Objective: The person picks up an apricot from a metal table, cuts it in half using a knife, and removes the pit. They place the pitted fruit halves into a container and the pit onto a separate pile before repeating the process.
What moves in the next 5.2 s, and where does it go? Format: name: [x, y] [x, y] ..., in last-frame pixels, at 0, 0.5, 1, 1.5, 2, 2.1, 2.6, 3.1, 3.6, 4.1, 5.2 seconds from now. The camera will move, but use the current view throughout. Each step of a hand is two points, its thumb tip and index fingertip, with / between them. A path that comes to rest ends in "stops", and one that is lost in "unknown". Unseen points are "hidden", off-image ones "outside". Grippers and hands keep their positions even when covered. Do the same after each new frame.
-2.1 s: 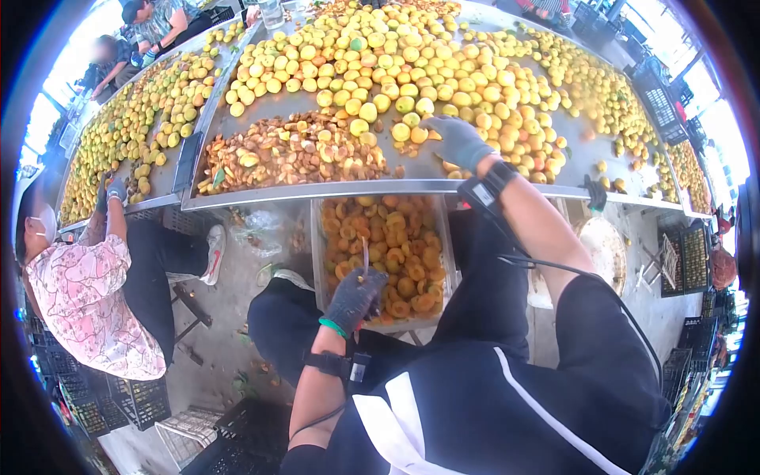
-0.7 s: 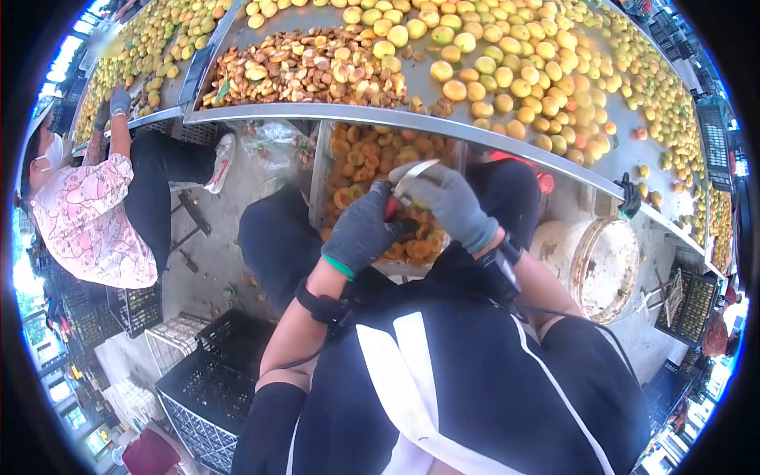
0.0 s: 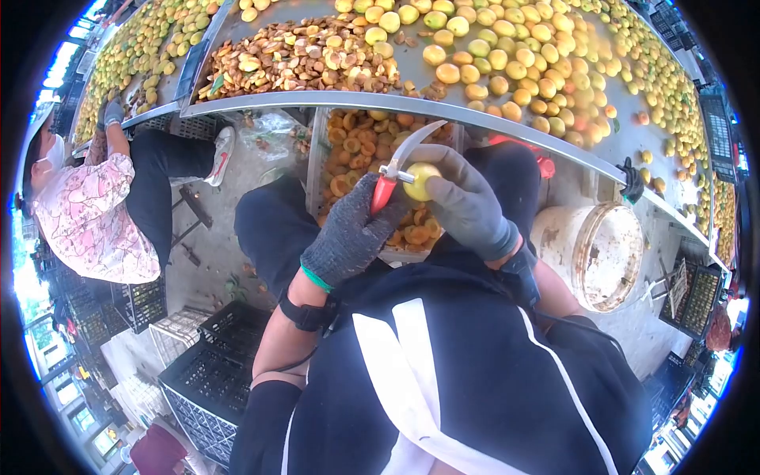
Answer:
curved knife with red handle: [395, 170] [415, 179] [415, 170] [408, 159] [381, 143] [391, 153] [407, 189] [410, 209] [404, 223] [401, 205] [406, 150]
yellow apricot: [422, 182] [433, 192] [435, 193] [435, 173] [489, 164] [485, 165] [472, 174] [475, 192] [458, 204] [443, 197] [428, 146]
left hand: [403, 208]/[395, 184] [403, 207]/[393, 185] [419, 210]/[409, 176] [415, 203]/[414, 182] [390, 188]/[393, 166] [396, 193]/[401, 177] [411, 223]/[406, 196] [410, 236]/[402, 210] [406, 244]/[392, 217] [393, 223]/[380, 202] [399, 190]/[383, 160]
right hand: [436, 180]/[412, 158] [444, 193]/[427, 167] [433, 204]/[427, 175] [422, 185]/[423, 153] [517, 158]/[473, 123] [509, 170]/[475, 123] [452, 197]/[456, 149] [464, 216]/[450, 164] [437, 233]/[432, 189] [424, 222]/[419, 173] [419, 160]/[402, 125]

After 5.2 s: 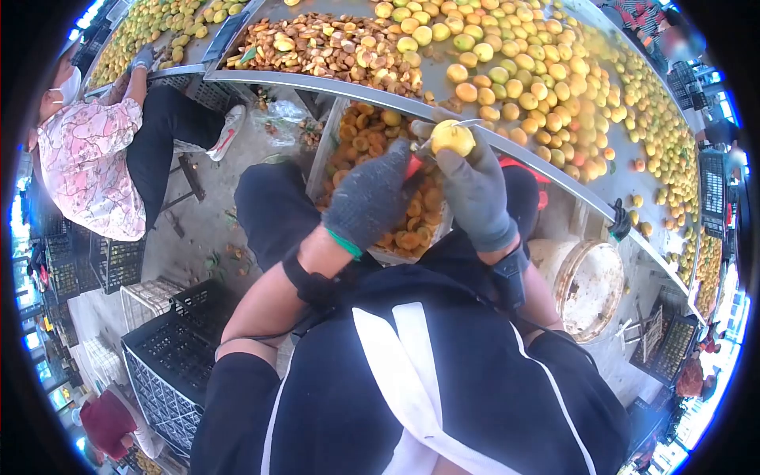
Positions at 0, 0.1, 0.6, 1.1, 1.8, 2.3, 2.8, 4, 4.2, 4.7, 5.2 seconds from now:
curved knife with red handle: [425, 146] [431, 151] [416, 150] [411, 155] [360, 153] [406, 176] [415, 205] [427, 180] [423, 167] [420, 178] [423, 178]
yellow apricot: [452, 140] [453, 141] [432, 143] [424, 149] [485, 134] [470, 190] [470, 197] [461, 174] [450, 163] [443, 176] [439, 173]
left hand: [412, 181]/[402, 151] [417, 188]/[408, 159] [402, 177]/[393, 151] [390, 183]/[386, 159] [374, 186]/[365, 176] [410, 205]/[403, 177] [414, 226]/[414, 186] [404, 197]/[407, 172] [404, 192]/[404, 165] [406, 197]/[403, 177] [410, 202]/[402, 178]
right hand: [442, 151]/[429, 120] [442, 150]/[435, 119] [435, 144]/[419, 128] [423, 143]/[409, 126] [498, 146]/[485, 117] [458, 207]/[456, 166] [449, 221]/[453, 174] [452, 170]/[436, 149] [445, 160]/[432, 144] [431, 174]/[425, 152] [448, 169]/[426, 151]

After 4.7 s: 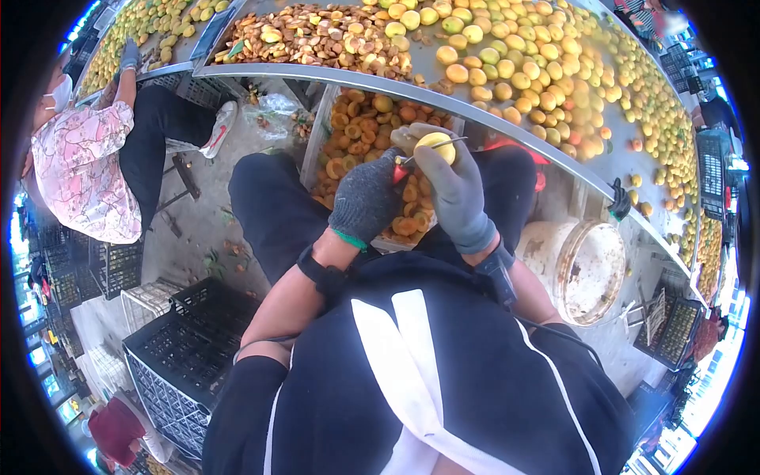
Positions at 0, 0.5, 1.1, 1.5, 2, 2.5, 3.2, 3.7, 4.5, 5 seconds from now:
curved knife with red handle: [412, 158] [415, 157] [412, 155] [403, 151] [411, 157] [408, 166] [393, 166] [354, 138] [351, 125] [314, 112]
yellow apricot: [435, 151] [431, 149] [425, 152] [421, 149] [424, 154] [419, 157] [408, 184] [421, 188] [405, 211] [405, 194]
left hand: [399, 177]/[395, 158] [403, 182]/[394, 158] [396, 179]/[392, 155] [395, 177]/[388, 149] [390, 179]/[388, 159] [396, 191]/[394, 172] [404, 203]/[395, 162] [374, 160]/[365, 153] [388, 124]/[397, 107] [346, 102]/[357, 102]
right hand: [422, 150]/[415, 129] [439, 143]/[417, 128] [411, 159]/[412, 137] [437, 145]/[410, 136] [406, 158]/[405, 147] [417, 168]/[407, 143] [416, 180]/[396, 174] [430, 165]/[402, 169] [391, 192]/[381, 200] [390, 205]/[384, 188]

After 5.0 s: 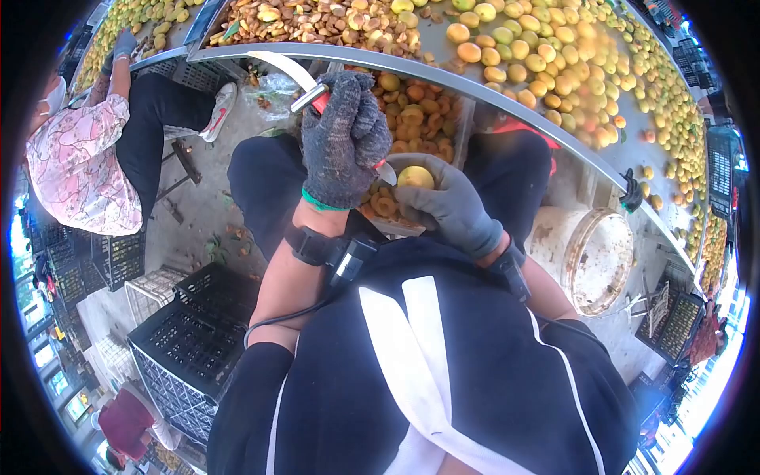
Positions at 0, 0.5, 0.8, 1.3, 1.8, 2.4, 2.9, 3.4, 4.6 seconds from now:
curved knife with red handle: [313, 96] [312, 112] [298, 106] [296, 122] [312, 121] [300, 116] [281, 128] [268, 114] [304, 111]
left hand: [351, 84]/[362, 84] [363, 93]/[369, 91] [359, 97]/[362, 86] [362, 101]/[356, 86] [383, 108]/[374, 89] [370, 94]/[362, 81] [353, 107]/[340, 90] [325, 87]/[327, 85] [368, 99]/[370, 95]

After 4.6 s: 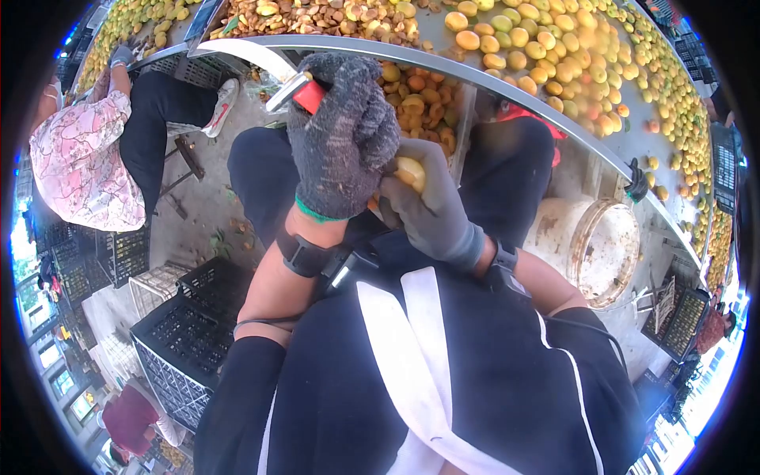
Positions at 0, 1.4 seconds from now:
curved knife with red handle: [294, 88] [221, 90]
yellow apricot: [408, 175] [429, 155]
left hand: [358, 74]/[360, 71] [292, 62]/[307, 58]
right hand: [385, 183]/[385, 155] [418, 159]/[410, 141]

